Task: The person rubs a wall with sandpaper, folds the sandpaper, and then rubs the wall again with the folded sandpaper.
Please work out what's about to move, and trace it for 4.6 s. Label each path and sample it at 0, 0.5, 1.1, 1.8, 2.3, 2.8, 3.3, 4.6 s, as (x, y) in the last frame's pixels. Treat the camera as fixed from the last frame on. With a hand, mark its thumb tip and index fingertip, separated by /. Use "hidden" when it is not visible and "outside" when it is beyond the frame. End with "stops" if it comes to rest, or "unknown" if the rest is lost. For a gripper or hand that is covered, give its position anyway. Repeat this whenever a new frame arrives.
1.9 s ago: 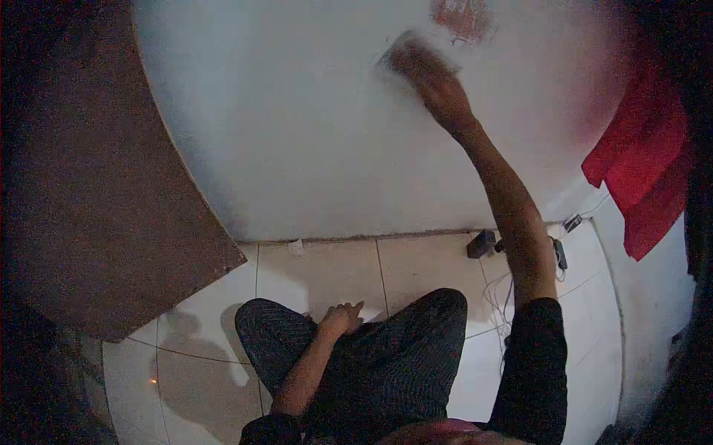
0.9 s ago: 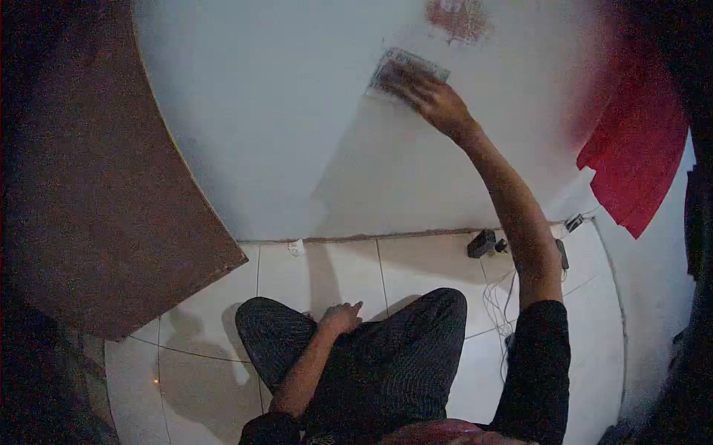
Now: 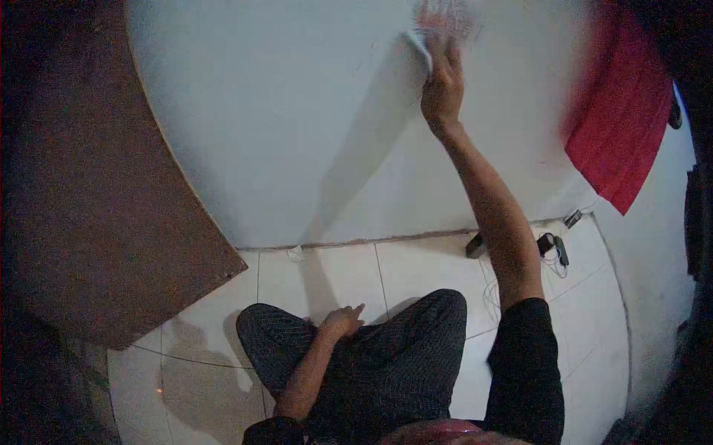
sandpaper sheet with printed white back: (435, 51) (443, 48) (413, 58) (429, 34) (460, 37) (474, 38) (461, 35) (463, 40)
right hand: (432, 59)/(430, 33) (427, 70)/(414, 44) (421, 77)/(407, 57) (412, 55)/(401, 28) (444, 57)/(445, 24) (459, 52)/(468, 23) (456, 52)/(455, 18) (455, 58)/(460, 26)

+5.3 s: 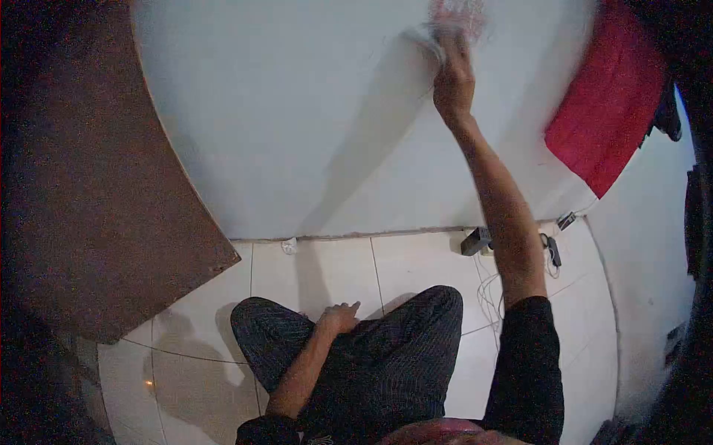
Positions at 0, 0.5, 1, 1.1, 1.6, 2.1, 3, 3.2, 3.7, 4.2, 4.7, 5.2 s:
sandpaper sheet with printed white back: (441, 44) (439, 44) (460, 43) (403, 60) (406, 59) (397, 63) (424, 51) (459, 42) (464, 26) (452, 20) (427, 25) (422, 26)
right hand: (432, 60)/(418, 34) (439, 58)/(440, 26) (446, 59)/(445, 28) (416, 78)/(391, 58) (415, 71)/(386, 54) (404, 80)/(381, 63) (419, 67)/(402, 41) (439, 57)/(446, 29) (448, 35)/(462, 12) (443, 30)/(448, 1) (421, 40)/(419, 18) (434, 37)/(434, 8)

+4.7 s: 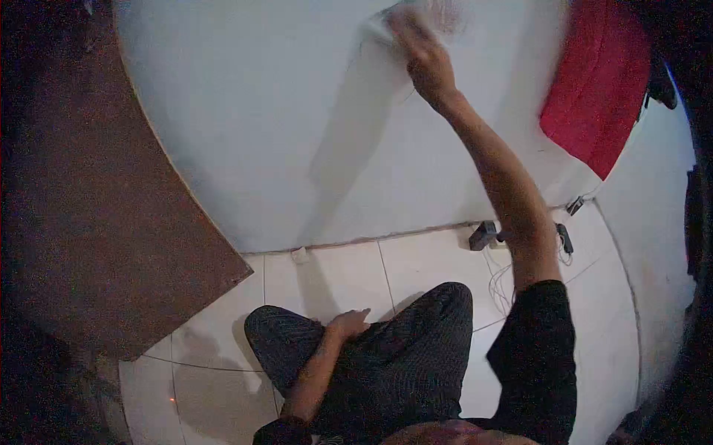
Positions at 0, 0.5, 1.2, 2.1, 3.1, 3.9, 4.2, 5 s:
sandpaper sheet with printed white back: (401, 26) (397, 28) (406, 31) (385, 80) (372, 79) (351, 129) (367, 253) (363, 281)
left hand: (369, 324)/(368, 306) (369, 323)/(367, 305) (370, 323)/(368, 305) (368, 324)/(365, 305) (368, 324)/(366, 306) (367, 321)/(364, 304) (354, 293)/(341, 275) (355, 281)/(354, 282)
right hand: (398, 42)/(391, 20) (410, 37)/(404, 8) (416, 37)/(424, 13) (401, 72)/(385, 50) (386, 77)/(372, 57) (359, 150)/(342, 139) (369, 251)/(371, 236) (384, 271)/(376, 269)

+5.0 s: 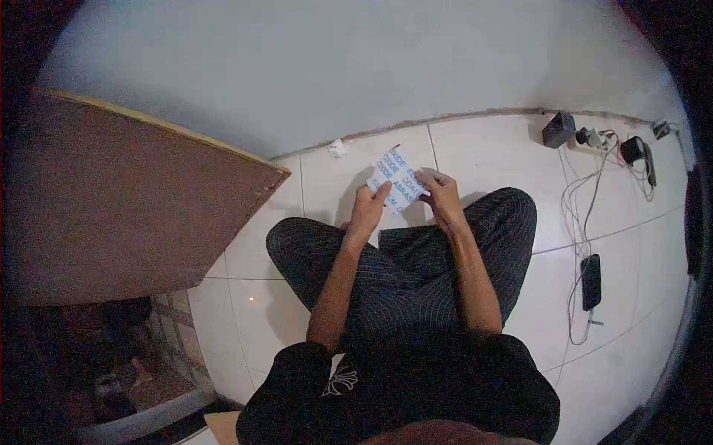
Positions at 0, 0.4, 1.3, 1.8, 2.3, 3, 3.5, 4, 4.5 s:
sandpaper sheet with printed white back: (397, 180) (396, 176) outside outside hidden outside hidden outside hidden
left hand: (387, 181)/(388, 181) (412, 198)/(407, 159) outside outside unknown
right hand: (422, 168)/(416, 164) (419, 172)/(420, 168) (440, 166)/(432, 157) (434, 164)/(425, 157) (438, 164)/(427, 158) (420, 177)/(412, 171) (407, 177)/(402, 171) (407, 177)/(404, 170) (401, 187)/(402, 176)

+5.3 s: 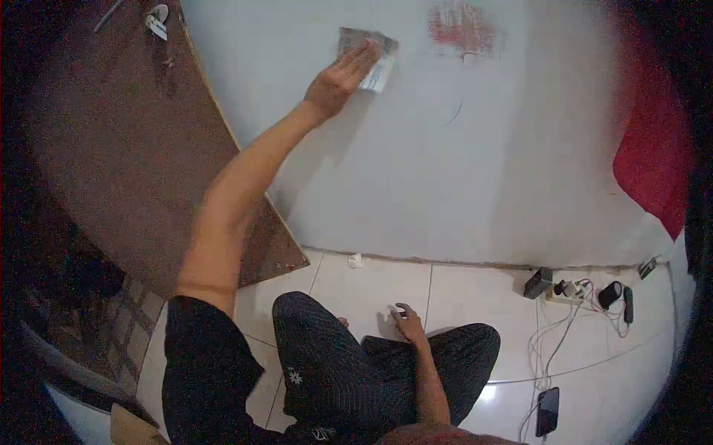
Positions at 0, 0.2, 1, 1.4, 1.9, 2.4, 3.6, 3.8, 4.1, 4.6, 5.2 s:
sandpaper sheet with printed white back: (367, 59) (342, 36) (387, 62) (340, 32) (354, 33) (374, 52) (350, 33) (392, 100) (365, 47) (297, 42) (386, 306)
left hand: (341, 64)/(363, 40) (340, 57)/(353, 30) (357, 64)/(380, 46) (348, 53)/(355, 25) (358, 56)/(368, 33) (364, 73)/(385, 54) (342, 52)/(355, 24) (369, 81)/(394, 65) (362, 69)/(372, 40) (330, 41)/(313, 20) (381, 308)/(388, 297)
right hand: (391, 309)/(398, 301) (391, 309)/(398, 301) (392, 310)/(399, 303) (392, 310)/(398, 303) (393, 311)/(397, 305) (396, 315)/(396, 306) (394, 317)/(395, 307) (392, 317)/(395, 307) (391, 316)/(394, 309) (390, 316)/(394, 309) (429, 287)/(433, 278)

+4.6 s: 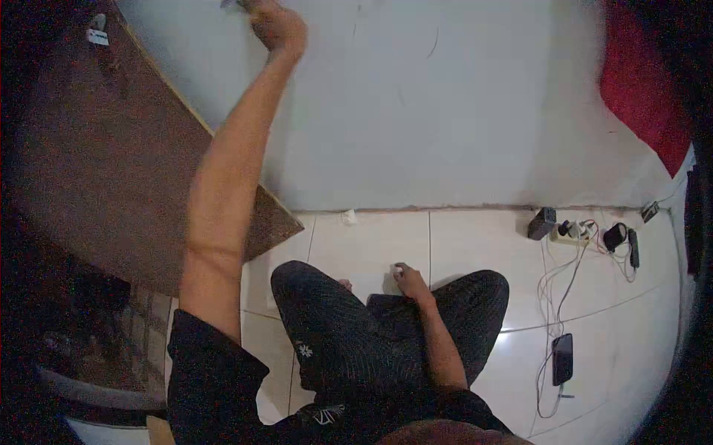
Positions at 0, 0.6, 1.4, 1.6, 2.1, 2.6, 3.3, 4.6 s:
sandpaper sheet with printed white back: (245, 6) (387, 261) (402, 260) (404, 261) (402, 262) (399, 262) (234, 101) (307, 37)
left hand: outside (382, 263)/(388, 251) (389, 267)/(400, 256) (389, 268)/(401, 256) (390, 267)/(401, 258) (389, 265)/(400, 256) (260, 104)/(244, 92) (304, 63)/(314, 21)
right hand: (393, 270)/(397, 262) (428, 236)/(431, 226) (408, 159)/(434, 136) (409, 157)/(427, 138) (405, 159)/(412, 156) (403, 189)/(409, 186) (420, 256)/(429, 249) (414, 128)/(424, 132)

